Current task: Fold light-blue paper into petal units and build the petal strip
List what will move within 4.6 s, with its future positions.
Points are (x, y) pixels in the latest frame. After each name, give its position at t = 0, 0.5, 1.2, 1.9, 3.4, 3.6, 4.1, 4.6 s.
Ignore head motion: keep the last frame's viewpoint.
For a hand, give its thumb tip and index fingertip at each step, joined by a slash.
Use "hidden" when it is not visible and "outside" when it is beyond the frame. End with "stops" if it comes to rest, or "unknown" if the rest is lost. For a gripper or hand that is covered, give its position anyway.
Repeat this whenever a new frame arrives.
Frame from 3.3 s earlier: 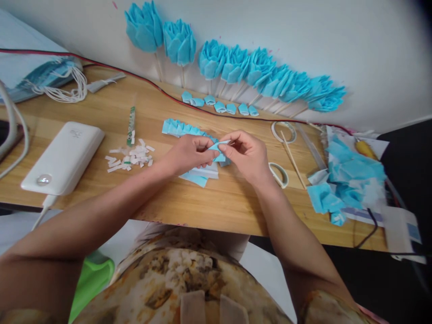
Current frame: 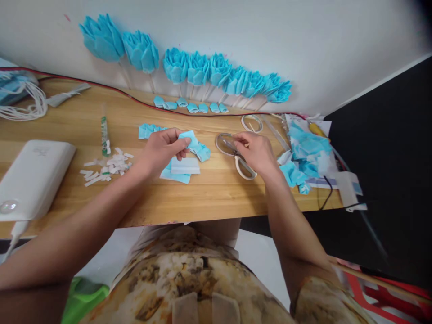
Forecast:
light-blue paper petal piece: (188, 140) (189, 140) (190, 144) (191, 146) (193, 146) (195, 140) (198, 136) (193, 136)
left hand: (189, 141)/(186, 147) (189, 141)/(187, 148) (192, 144)/(189, 150) (194, 147)/(189, 152) (195, 145)/(190, 154) (201, 147)/(192, 152) (196, 142)/(192, 146) (194, 141)/(188, 145)
right hand: (235, 144)/(230, 140) (232, 144)/(228, 144) (207, 136)/(201, 138) (202, 146)/(193, 146) (195, 149)/(191, 134) (197, 143)/(197, 128) (198, 145)/(196, 128) (234, 137)/(229, 132)

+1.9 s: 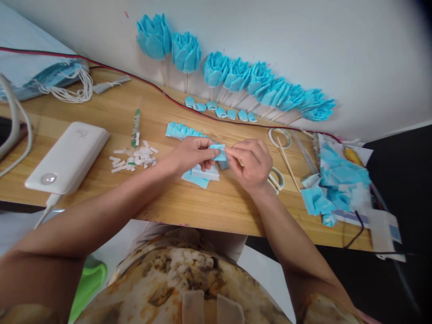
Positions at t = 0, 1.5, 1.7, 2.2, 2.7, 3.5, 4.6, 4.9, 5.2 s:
light-blue paper petal piece: (218, 152) (219, 153) (223, 147) (227, 143) (222, 142) (224, 146) (223, 151) stops
small white double-sided tape piece: hidden hidden hidden hidden hidden (253, 148) (230, 149) (228, 150) (227, 151)
left hand: (220, 153)/(215, 157) (222, 152)/(215, 160) (230, 156)/(218, 158) (225, 149)/(218, 152) (223, 148)/(215, 151) (228, 150)/(221, 154) (220, 153)/(219, 163) (223, 153)/(219, 162) (224, 151)/(220, 161)
right hand: (229, 154)/(221, 152) (222, 156)/(220, 140) (226, 151)/(227, 134) (225, 152)/(226, 134) (262, 149)/(257, 143) (256, 148)/(254, 151) (235, 152)/(227, 152) stops

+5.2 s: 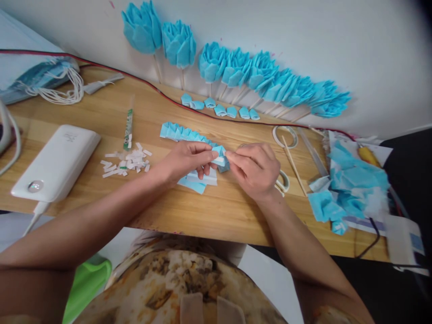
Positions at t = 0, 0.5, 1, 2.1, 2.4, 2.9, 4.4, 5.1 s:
small white double-sided tape piece: (223, 154) (231, 149) (225, 153) (222, 150) hidden hidden hidden hidden
left hand: (220, 155)/(215, 165) (213, 155)/(212, 167) (215, 157)/(212, 169) (216, 152)/(209, 165) (222, 158)/(213, 165) (219, 163)/(207, 169) (218, 157)/(211, 162) (215, 146)/(210, 151)
right hand: (231, 158)/(222, 158) (237, 151)/(234, 153) (232, 156)/(225, 157) (233, 151)/(229, 138) (222, 158)/(223, 139) (222, 157)/(220, 141) (230, 149)/(223, 141) (220, 159)/(217, 139)

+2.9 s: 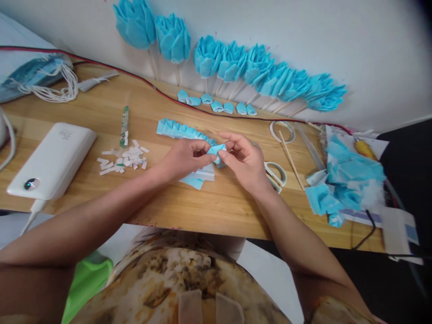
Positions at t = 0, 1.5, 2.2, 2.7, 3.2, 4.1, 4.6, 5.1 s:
light-blue paper petal piece: (217, 151) (217, 155) (211, 148) (218, 141) (218, 141) (213, 152) (215, 153) (216, 149)
left hand: (216, 158)/(204, 164) (215, 152)/(208, 157) (212, 141)/(206, 146) (217, 146)/(209, 151) (215, 144)/(206, 148) (221, 143)/(213, 144) (221, 145)/(215, 147) (222, 147)/(215, 147)
right hand: (219, 152)/(217, 136) (227, 144)/(219, 136) (217, 154)/(213, 134) (220, 149)/(221, 155) (220, 148)/(222, 157) (216, 153)/(217, 158) (219, 151)/(220, 156) (219, 150)/(219, 156)

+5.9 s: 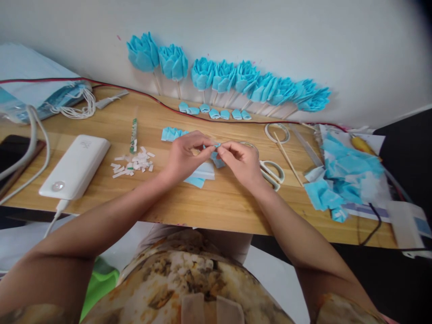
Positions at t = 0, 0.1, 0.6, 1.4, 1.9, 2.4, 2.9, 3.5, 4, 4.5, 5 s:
light-blue paper petal piece: (216, 148) (216, 148) (216, 147) (211, 154) (209, 154) (215, 145) (214, 146) (216, 148) (215, 150) stops
left hand: (215, 147)/(217, 151) (215, 148)/(218, 152) (213, 148)/(215, 153) (216, 147)/(210, 152) (213, 145)/(207, 150) (214, 148)/(213, 152) (214, 150)/(213, 152) (213, 151)/(213, 154) (211, 151)/(211, 157) stops
right hand: (218, 149)/(217, 156) (218, 150)/(217, 158) (218, 150)/(216, 158) (215, 153)/(217, 157) (213, 157)/(214, 159) (217, 152)/(220, 154) (217, 153)/(216, 155) stops

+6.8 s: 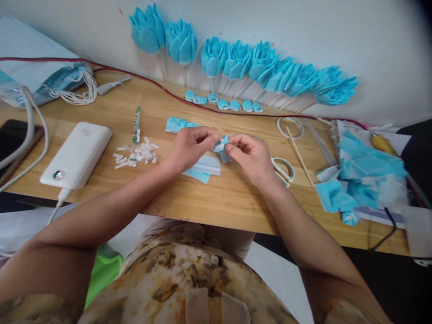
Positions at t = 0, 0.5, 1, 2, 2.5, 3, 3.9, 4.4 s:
left hand: (218, 136)/(215, 148) (225, 138)/(215, 143) (225, 143)/(218, 146) (222, 139)/(215, 143) (218, 134)/(215, 137) (223, 144)/(224, 148) (219, 144)/(221, 151) (204, 125)/(202, 132)

